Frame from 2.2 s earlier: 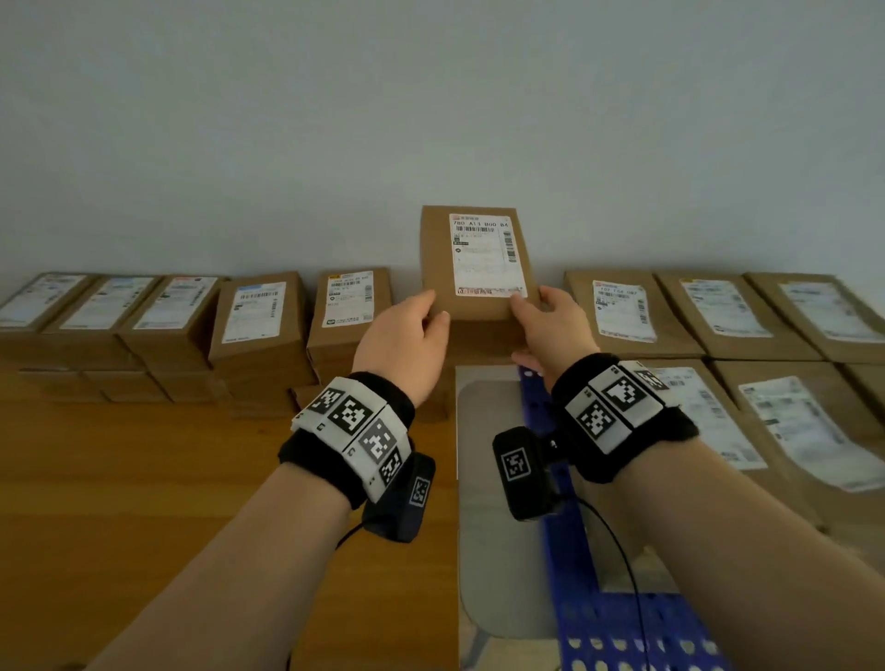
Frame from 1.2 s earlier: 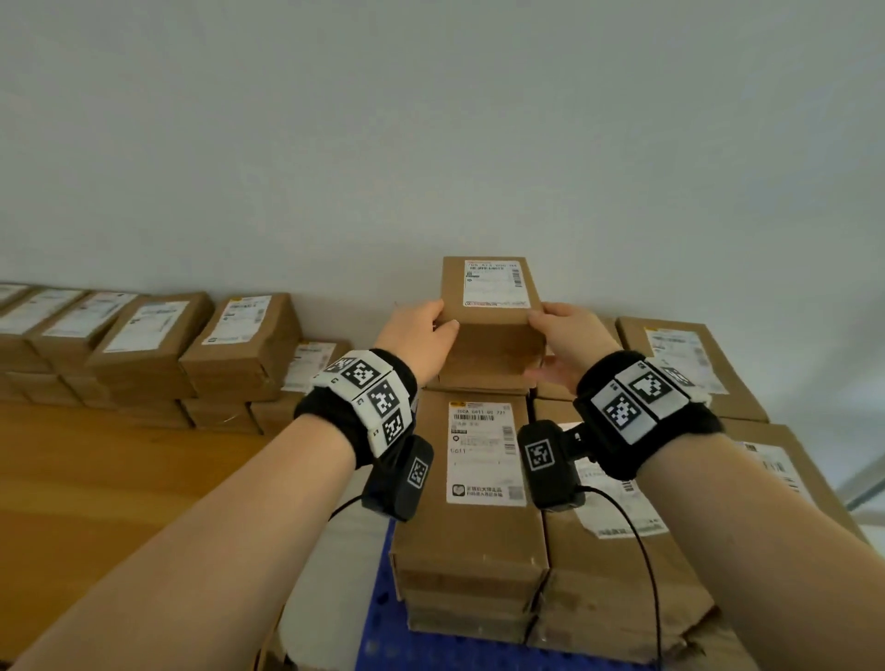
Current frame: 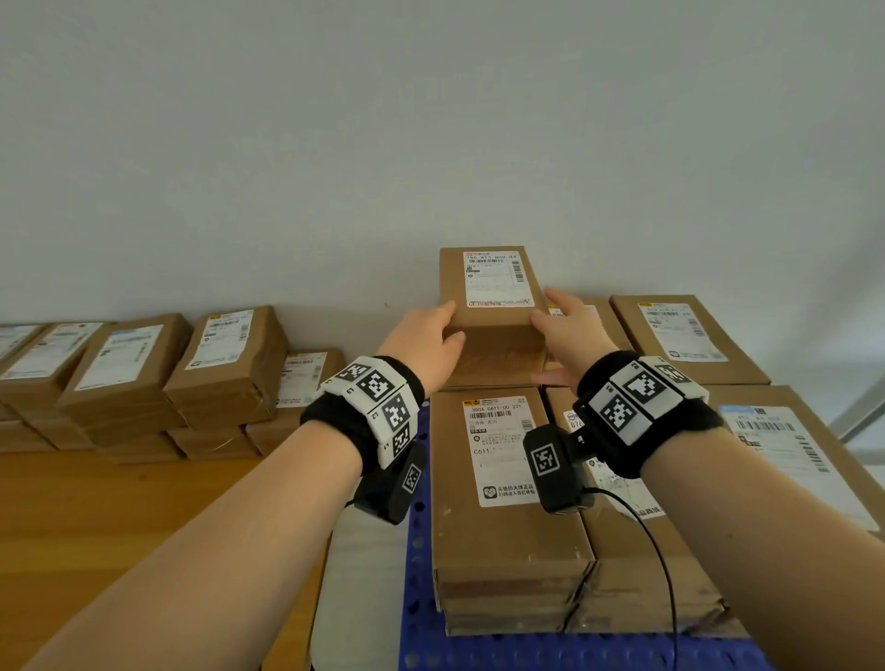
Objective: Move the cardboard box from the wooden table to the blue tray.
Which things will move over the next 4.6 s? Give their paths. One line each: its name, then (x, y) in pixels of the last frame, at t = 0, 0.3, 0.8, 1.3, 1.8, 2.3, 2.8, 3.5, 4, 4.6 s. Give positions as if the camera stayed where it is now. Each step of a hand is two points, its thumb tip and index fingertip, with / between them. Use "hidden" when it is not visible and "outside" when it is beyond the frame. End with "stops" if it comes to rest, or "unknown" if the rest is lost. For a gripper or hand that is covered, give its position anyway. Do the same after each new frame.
cardboard box with yellow-marked label: (227, 362) (227, 362) (227, 362) (227, 362) (227, 362) (225, 357) (240, 357) (256, 279) (458, 207) (684, 219)
left hand: (462, 324)/(455, 295) (458, 325)/(456, 310) (460, 326)/(457, 293) (306, 340)/(307, 304) (182, 395)/(180, 367) (171, 375)/(177, 355) (187, 372)/(197, 352) (177, 312)/(172, 276) (377, 244)/(372, 188) (642, 245)/(626, 202)
right hand: (533, 313)/(544, 287) (534, 313)/(535, 286) (529, 299)/(540, 282) (361, 314)/(375, 294) (260, 379)/(272, 372) (215, 362)/(244, 367) (237, 367)/(260, 374) (266, 302)/(286, 311) (481, 234)/(492, 248) (718, 249)/(715, 258)

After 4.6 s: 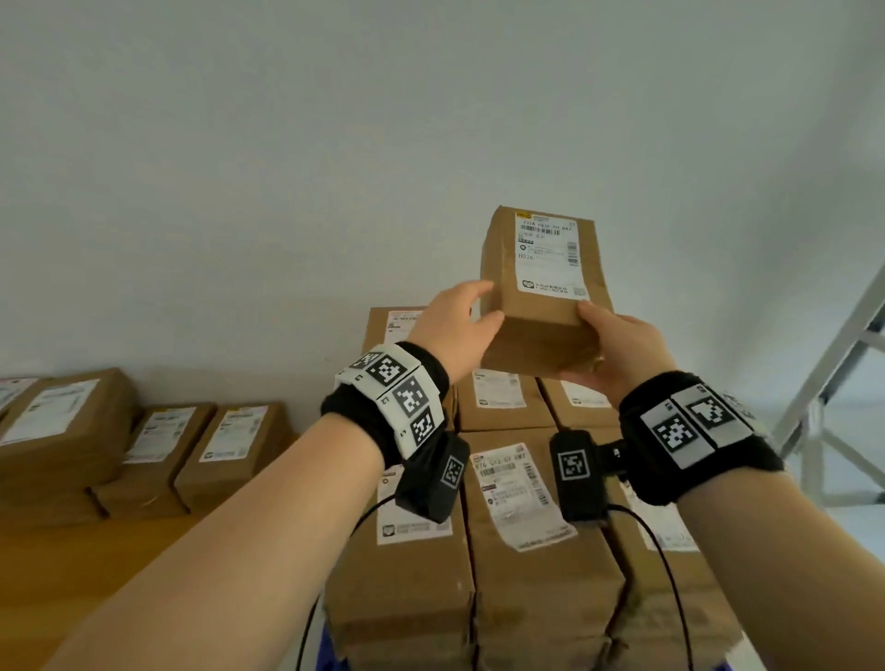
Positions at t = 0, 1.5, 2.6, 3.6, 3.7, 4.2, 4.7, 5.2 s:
cardboard box with yellow-marked label: (545, 286) (500, 359) (496, 358) (496, 348) stops
left hand: (500, 307)/(493, 273) (452, 368)/(442, 349) (451, 361)/(443, 356) (393, 341)/(397, 326) (348, 353)/(355, 336) outside outside outside
right hand: (568, 310)/(571, 318) (510, 349)/(543, 333) (460, 369)/(504, 355) (445, 353)/(439, 327) (415, 360)/(408, 333) (56, 466)/(57, 441) (18, 427)/(64, 399) (53, 419)/(113, 412)

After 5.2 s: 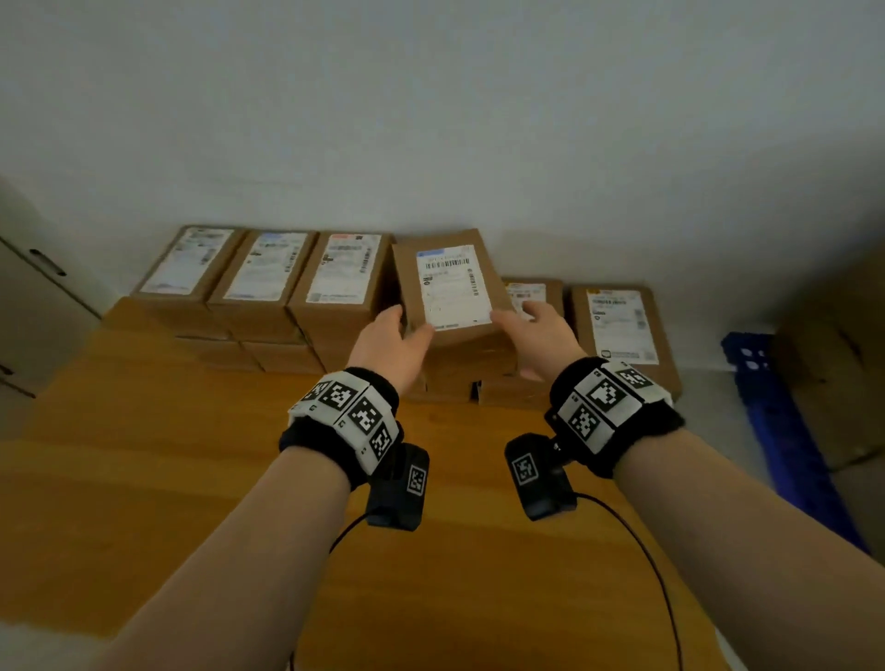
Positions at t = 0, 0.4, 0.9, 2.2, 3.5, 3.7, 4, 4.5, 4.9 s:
cardboard box with blue-marked label: (451, 297) (460, 294) (675, 270) outside outside outside outside outside outside
left hand: (429, 319)/(402, 301) (437, 317)/(429, 305) (705, 342)/(662, 289) unknown
right hand: (490, 306)/(520, 296) (486, 311)/(505, 311) (779, 322)/(771, 294) unknown

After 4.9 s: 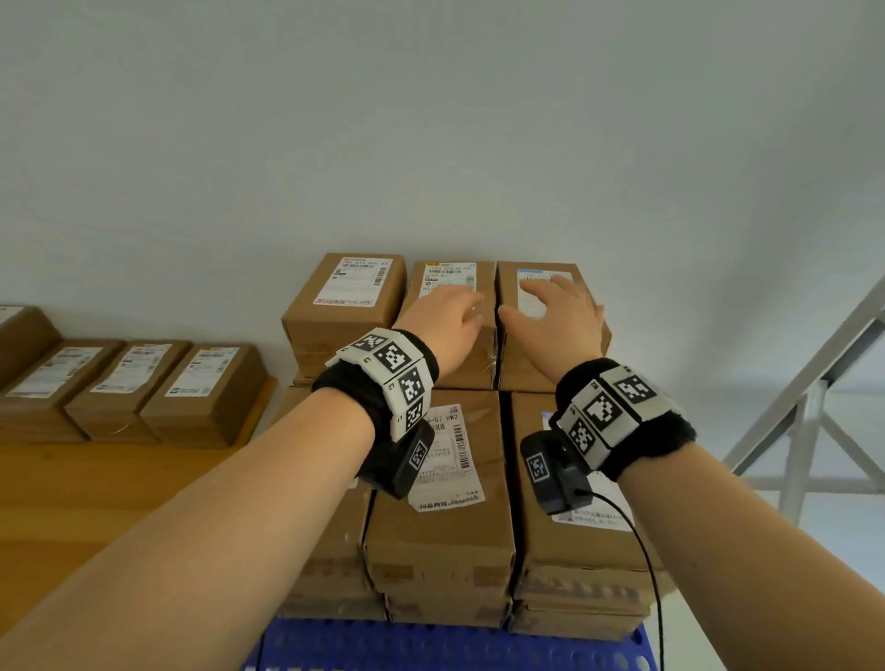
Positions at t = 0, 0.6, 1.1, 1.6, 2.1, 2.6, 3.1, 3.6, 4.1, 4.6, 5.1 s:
cardboard box with yellow-marked label: (205, 390) (205, 390) (205, 390) (205, 390) (209, 377) (205, 366) (134, 321) (142, 319) (288, 400) (329, 400) (340, 397)
left hand: (479, 310)/(481, 289) (174, 358)/(209, 358) outside (68, 366)/(94, 360) (164, 378)/(173, 377) (149, 362)/(161, 352) (49, 354)/(45, 317) outside (132, 485)/(142, 399) (239, 450)/(242, 403) (238, 431)/(245, 385)
right hand: (503, 303)/(522, 276) (238, 338)/(222, 332) (25, 394)/(4, 396) (152, 374)/(168, 368) (188, 391)/(227, 389) (176, 373)/(210, 375) (93, 344)/(142, 334) (37, 376)/(127, 335) (278, 453)/(295, 428) (347, 447)/(367, 414) (340, 441)/(365, 412)

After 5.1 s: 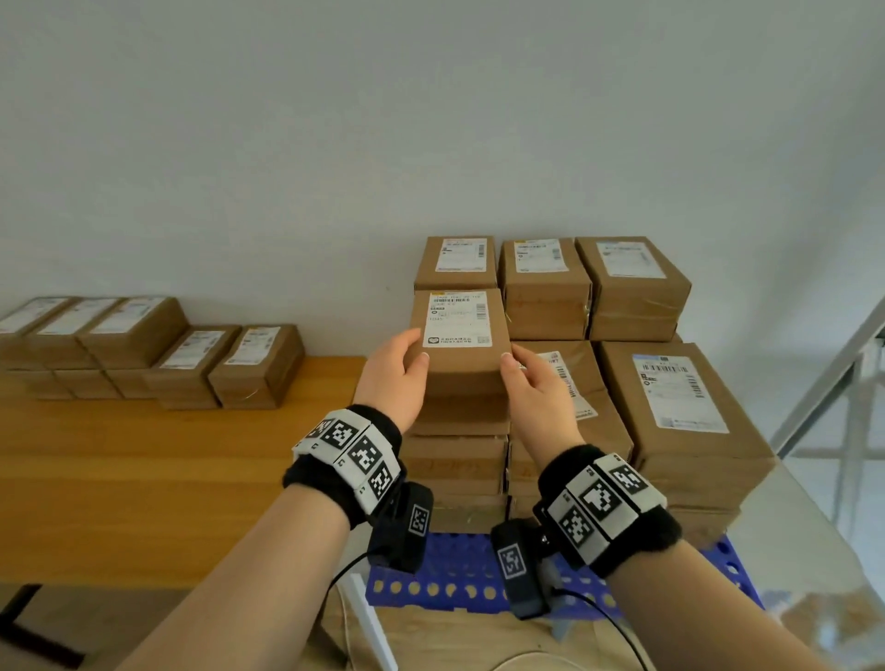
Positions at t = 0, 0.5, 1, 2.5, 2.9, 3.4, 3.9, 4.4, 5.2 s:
cardboard box with yellow-marked label: (257, 362) (257, 362) (257, 362) (257, 362) (257, 362) (257, 362) (261, 358) (261, 357) (127, 313)
left hand: (424, 349)/(417, 321) (422, 343)/(412, 315) (430, 345)/(410, 317) (303, 393)/(278, 366) (123, 416)/(116, 391) (132, 367)/(132, 351) (216, 358)/(217, 350) (214, 364)/(220, 354) (5, 371)/(23, 322)
right hand: (503, 351)/(508, 339) (506, 347)/(509, 334) (512, 348)/(510, 331) (338, 379)/(337, 357) (173, 381)/(182, 362) (204, 356)/(215, 345) (250, 356)/(273, 358) (247, 361)/(272, 360) (92, 344)/(174, 324)

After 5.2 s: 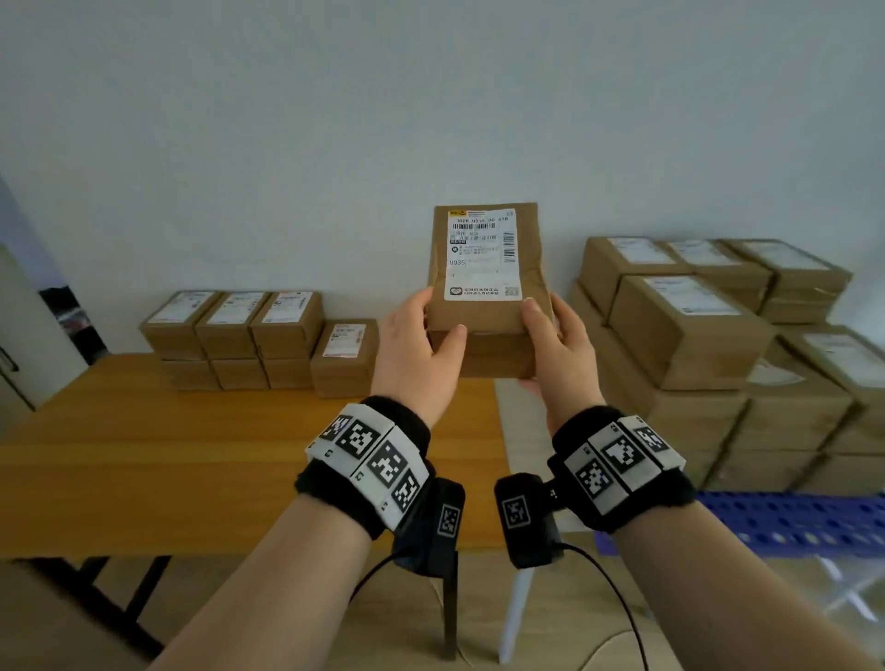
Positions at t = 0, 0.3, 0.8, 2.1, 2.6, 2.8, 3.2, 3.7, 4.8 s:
cardboard box with yellow-marked label: (485, 284) (643, 267) outside (784, 318) (796, 320) (790, 322) (790, 322) (823, 318) hidden
left hand: (462, 321)/(442, 285) (621, 309)/(595, 268) (876, 303)/(815, 283) (765, 312)/(739, 320) (759, 314)/(734, 305) (759, 316)/(733, 305) (758, 318)/(731, 304) (763, 301)/(745, 289) (381, 372)/(385, 353)
right hand: (527, 300)/(542, 291) (702, 289)/(694, 285) outside (842, 307)/(814, 327) (811, 313)/(807, 295) (802, 320)/(801, 305) (802, 319)/(799, 308) (842, 297)/(816, 287) (454, 352)/(441, 350)

